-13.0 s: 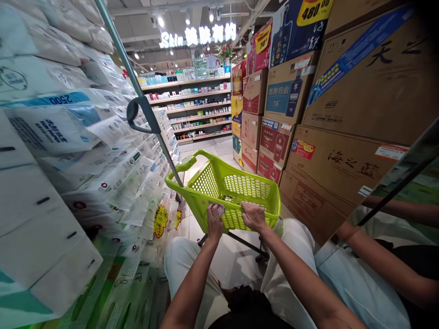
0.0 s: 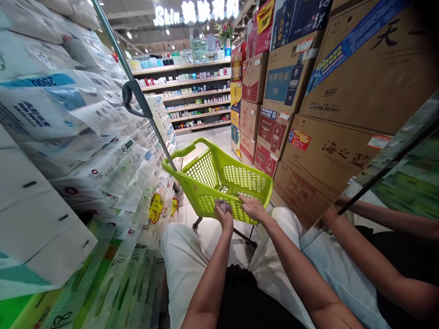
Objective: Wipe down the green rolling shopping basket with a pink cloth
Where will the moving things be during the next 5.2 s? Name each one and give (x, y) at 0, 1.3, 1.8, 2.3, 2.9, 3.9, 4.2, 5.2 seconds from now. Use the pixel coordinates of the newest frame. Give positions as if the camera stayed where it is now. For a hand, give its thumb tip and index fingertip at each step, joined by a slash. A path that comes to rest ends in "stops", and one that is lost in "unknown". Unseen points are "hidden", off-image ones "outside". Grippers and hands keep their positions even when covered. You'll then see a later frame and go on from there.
pink cloth: hidden (225, 203) hidden hidden (220, 197) (204, 183) (217, 186) (187, 176)
right hand: (244, 204)/(240, 200) (243, 200)/(238, 200) (240, 202)/(235, 201) (239, 203)/(232, 199) (239, 204)/(230, 200) (240, 202)/(242, 203) (232, 197)/(234, 193) (239, 198)/(241, 192)

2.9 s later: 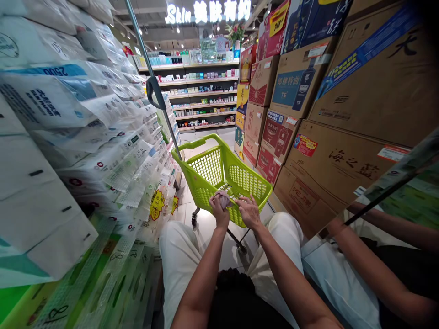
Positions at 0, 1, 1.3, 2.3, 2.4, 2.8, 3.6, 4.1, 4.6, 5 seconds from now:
pink cloth: (222, 199) (206, 184) (218, 187) (189, 176) (188, 178) (191, 182) (222, 197) (200, 188) (240, 209) (231, 205)
left hand: (222, 208)/(219, 197) (208, 193)/(215, 184) (216, 197)/(223, 186) (191, 184)/(191, 173) (192, 186)/(191, 176) (196, 191)/(196, 181) (217, 205)/(223, 192) (201, 197)/(201, 184) (235, 216)/(242, 204) (231, 215)/(235, 201)
right hand: (240, 208)/(231, 203) (241, 205)/(243, 207) (234, 200)/(235, 196) (241, 201)/(243, 196) (241, 201)/(243, 196) (241, 202)/(243, 197) (247, 205)/(244, 196) (251, 202)/(251, 205) (246, 199)/(247, 208) (251, 198)/(245, 206)

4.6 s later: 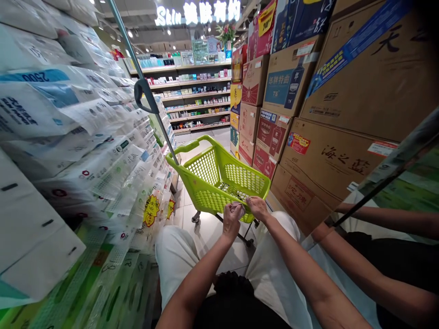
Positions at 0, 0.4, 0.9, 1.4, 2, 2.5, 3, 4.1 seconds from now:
pink cloth: (236, 209) (227, 206) (215, 200) (216, 202) (196, 192) (175, 183) (202, 192) (201, 207)
left hand: (232, 217)/(238, 204) (227, 216)/(231, 201) (213, 205)/(219, 196) (214, 210)/(221, 197) (195, 200)/(201, 188) (180, 191)/(177, 178) (201, 200)/(208, 188) (200, 212)/(203, 206)
right hand: (242, 200)/(244, 208) (247, 198)/(241, 206) (248, 198)/(243, 209) (235, 199)/(239, 205) (237, 201)/(243, 206) (239, 202)/(244, 206) (244, 200)/(248, 206) (250, 202)/(254, 207)

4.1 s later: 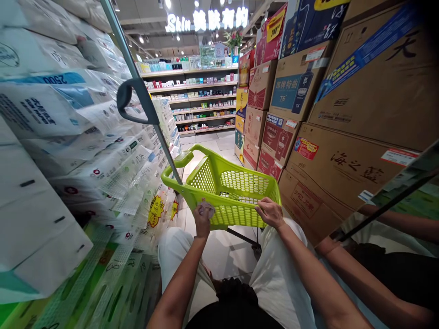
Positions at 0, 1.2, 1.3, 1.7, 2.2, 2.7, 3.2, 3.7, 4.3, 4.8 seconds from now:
green rolling shopping basket: (226, 189) (230, 190) (232, 190) (231, 189) (233, 189) (239, 187) (236, 190) (230, 191) (222, 198) (228, 194)
pink cloth: (205, 209) (186, 198) (193, 207) (177, 179) (186, 182) (202, 184) (192, 186) (195, 182) (188, 172) (198, 168)
left hand: (205, 215)/(207, 208) (192, 200)/(186, 196) (194, 203)/(189, 199) (181, 182)/(176, 176) (189, 183)/(187, 178) (197, 184)/(199, 177) (190, 187)/(190, 180) (193, 186)/(194, 178) (188, 179)/(188, 172) (196, 173)/(196, 167)
right hand: (255, 206)/(259, 211) (236, 201)/(245, 205) (237, 201)/(245, 204) (236, 201)/(244, 204) (229, 187)/(231, 195) (236, 184)/(236, 194) (230, 195)/(235, 197) (221, 200)/(226, 202) (211, 210)/(217, 211) (210, 204)/(214, 207)

